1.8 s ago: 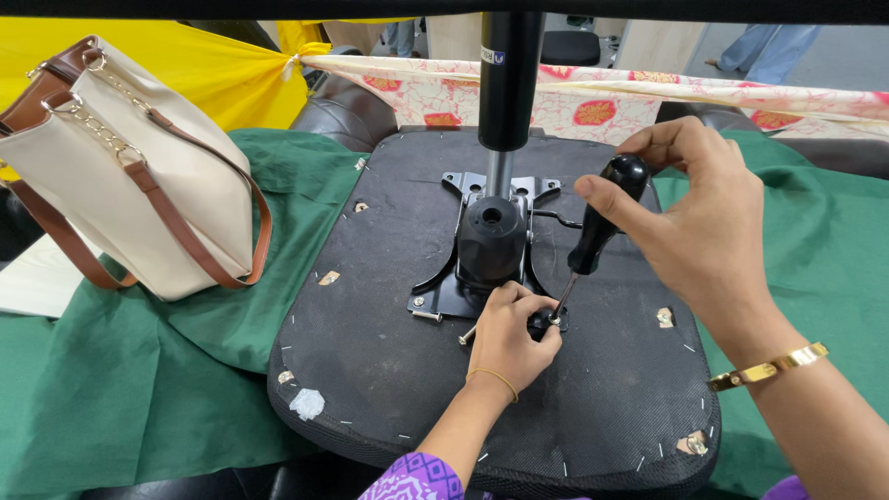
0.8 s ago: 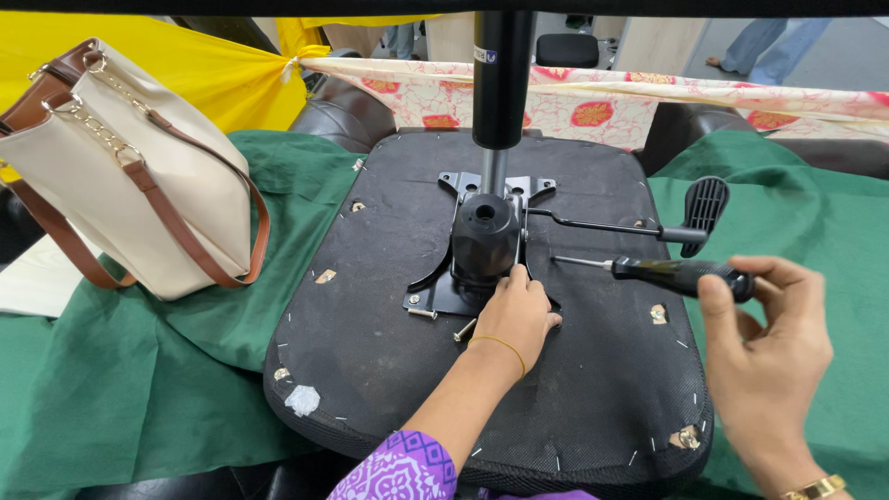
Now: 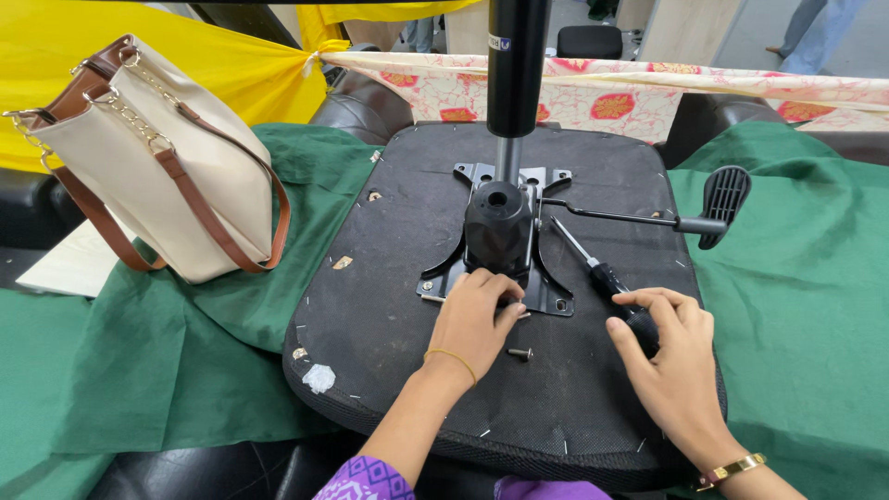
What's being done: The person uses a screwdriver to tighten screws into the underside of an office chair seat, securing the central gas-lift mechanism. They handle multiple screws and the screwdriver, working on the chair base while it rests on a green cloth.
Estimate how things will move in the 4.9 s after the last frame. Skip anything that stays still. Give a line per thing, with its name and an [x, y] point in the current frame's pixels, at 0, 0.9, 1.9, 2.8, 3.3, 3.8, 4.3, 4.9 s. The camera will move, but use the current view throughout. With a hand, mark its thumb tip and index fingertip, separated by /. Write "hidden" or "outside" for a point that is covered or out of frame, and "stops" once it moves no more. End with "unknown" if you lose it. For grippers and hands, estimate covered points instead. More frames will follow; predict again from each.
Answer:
black-handled screwdriver: [611, 285] [560, 336] stops
black office chair: [503, 285] [496, 292] [462, 296] [436, 269] [434, 293] [437, 297] [445, 293] [461, 273]
left hand: [521, 306]/[516, 295] [349, 364]/[291, 409] [282, 326]/[233, 355] [314, 360]/[261, 429] [285, 387]/[275, 436] [276, 389]/[259, 448] [274, 387]/[262, 445] [281, 362]/[274, 428]
right hand: [612, 328]/[619, 303] [675, 343]/[693, 359] [608, 398]/[627, 429] [673, 289]/[671, 326] [605, 174]/[599, 166] [542, 191]/[549, 155] [521, 175]/[542, 157] [529, 174]/[559, 172]

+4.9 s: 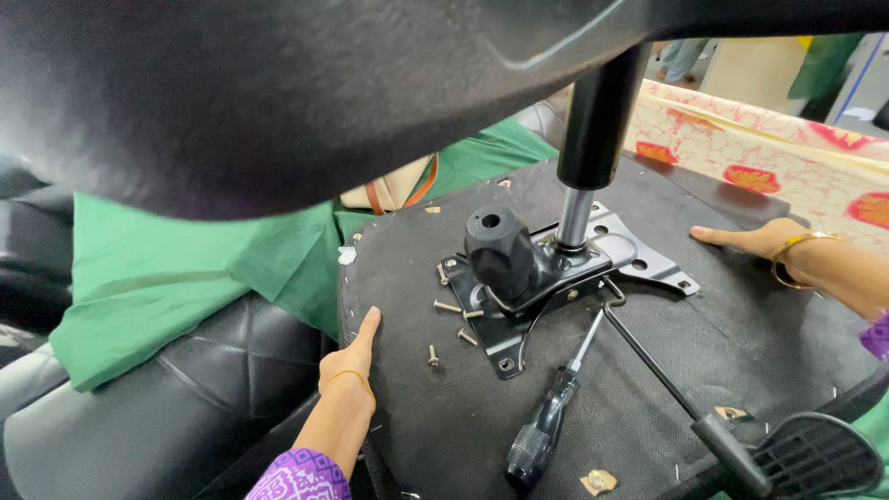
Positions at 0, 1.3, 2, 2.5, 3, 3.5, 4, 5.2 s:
black-handled screwdriver: [556, 403] [556, 403] [556, 403] [556, 403] [556, 403] [556, 403] [464, 390] [503, 225]
black office chair: [569, 312] [611, 319] [572, 336] [585, 332] stops
silver screw: hidden hidden hidden hidden hidden hidden [468, 298] [490, 330]
left hand: [377, 313]/[357, 359] [423, 247]/[400, 267] [485, 321]/[466, 280] [479, 312]/[480, 299] [484, 306]/[482, 304] [479, 324]/[464, 294] [460, 305]/[458, 299] [487, 338]/[490, 321]
right hand: [699, 241]/[752, 251] [776, 322]/[840, 292] [631, 408]/[651, 340] [645, 413]/[670, 343] [689, 386]/[704, 344] [570, 403]/[565, 341] [492, 422]/[460, 356] [509, 233]/[581, 154]

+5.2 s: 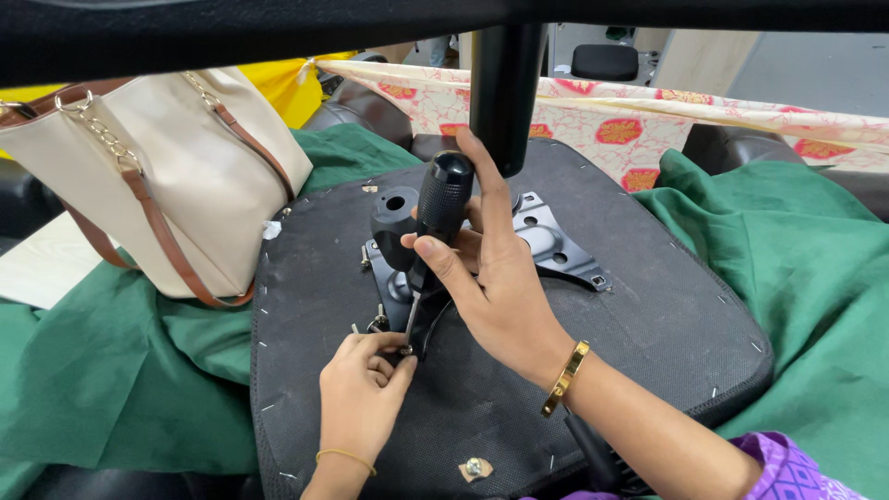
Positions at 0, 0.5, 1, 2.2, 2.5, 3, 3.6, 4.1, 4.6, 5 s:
black-handled screwdriver: [435, 236] [409, 248] [411, 248] [377, 256] [404, 251] [400, 259] [373, 255] [371, 260] stops
right hand: [421, 242]/[469, 139] [391, 269]/[417, 164] [388, 273]/[416, 176] [382, 231]/[375, 193] [372, 218]/[380, 163] [356, 226]/[357, 190] [352, 218]/[339, 190] [374, 213]/[337, 191] [367, 220]/[339, 201] [353, 230]/[335, 203]

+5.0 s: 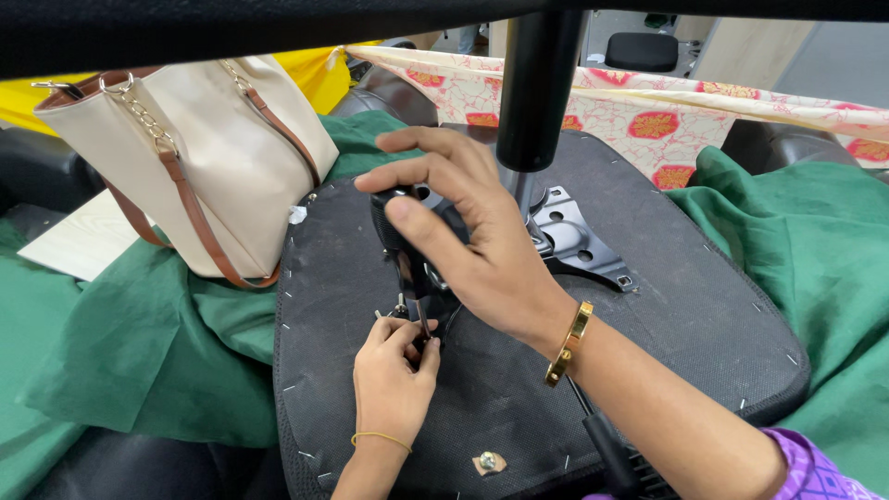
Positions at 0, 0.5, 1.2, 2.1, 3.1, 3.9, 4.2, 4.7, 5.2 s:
black-handled screwdriver: [406, 253] [402, 254] [416, 257] [418, 258] [417, 261] [693, 310] [661, 327] [657, 341] [657, 341]
silver screw: [426, 340] [425, 339] [427, 339] [426, 339] [428, 342] [434, 336] [428, 326] [539, 343] [473, 403]
left hand: [434, 341]/[432, 326] [435, 341]/[432, 328] [434, 343]/[433, 330] [434, 341]/[431, 326] [430, 345]/[426, 326] [433, 337]/[431, 334] [425, 323]/[417, 329] [537, 336]/[526, 339] [474, 396]/[472, 395]
right hand: [386, 217]/[369, 188] [397, 210]/[367, 191] [378, 214]/[384, 181] [406, 199]/[398, 170] [406, 198]/[428, 145] [851, 274]/[808, 271] [771, 302]/[753, 300] [738, 320]/[771, 291] [718, 341]/[745, 299]

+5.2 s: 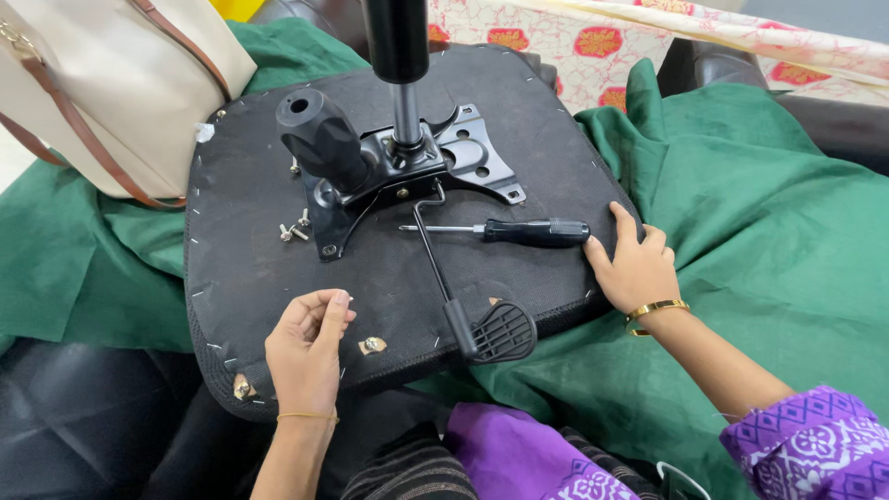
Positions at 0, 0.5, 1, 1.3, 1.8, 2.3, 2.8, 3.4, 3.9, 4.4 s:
black-handled screwdriver: [507, 231] [507, 231] [507, 231] [507, 231] [507, 231] [507, 231] [507, 231] [507, 231] [510, 238] [603, 231]
silver screw: [347, 297] [358, 302] [467, 244] [518, 285] [505, 295] hidden hidden [504, 285] hidden hidden
left hand: [346, 290]/[348, 291] [354, 302]/[351, 300] [461, 250]/[458, 242] [513, 281]/[509, 273] [505, 295]/[498, 294] [495, 304]/[505, 295] [502, 299]/[504, 289] [502, 296]/[507, 289] [485, 288]/[516, 286] [412, 293]/[417, 250]
right hand: [590, 244]/[619, 206] [542, 283]/[555, 226] [521, 288]/[537, 230] [525, 284]/[544, 224] [524, 281]/[539, 221] [522, 281]/[539, 223] [524, 286]/[541, 228] [525, 279]/[542, 219] [543, 262]/[549, 223] [605, 175]/[608, 134]

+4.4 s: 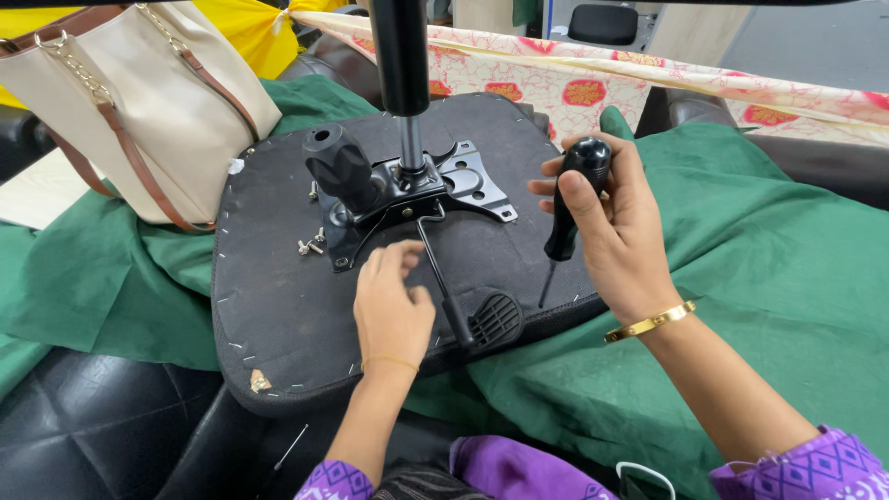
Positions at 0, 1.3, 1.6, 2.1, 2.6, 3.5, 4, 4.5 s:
black-handled screwdriver: [568, 215] [518, 214] [522, 214] [539, 221] [545, 229] [528, 224] [523, 222] [505, 210]
left hand: [417, 291]/[423, 252] [484, 309]/[486, 302] stops
right hand: [571, 177]/[576, 149] [508, 185]/[523, 136] [515, 179]/[537, 121] [540, 181]/[562, 129] [545, 190]/[567, 140] [525, 185]/[547, 135] [518, 183]/[537, 133] [474, 176]/[505, 130]

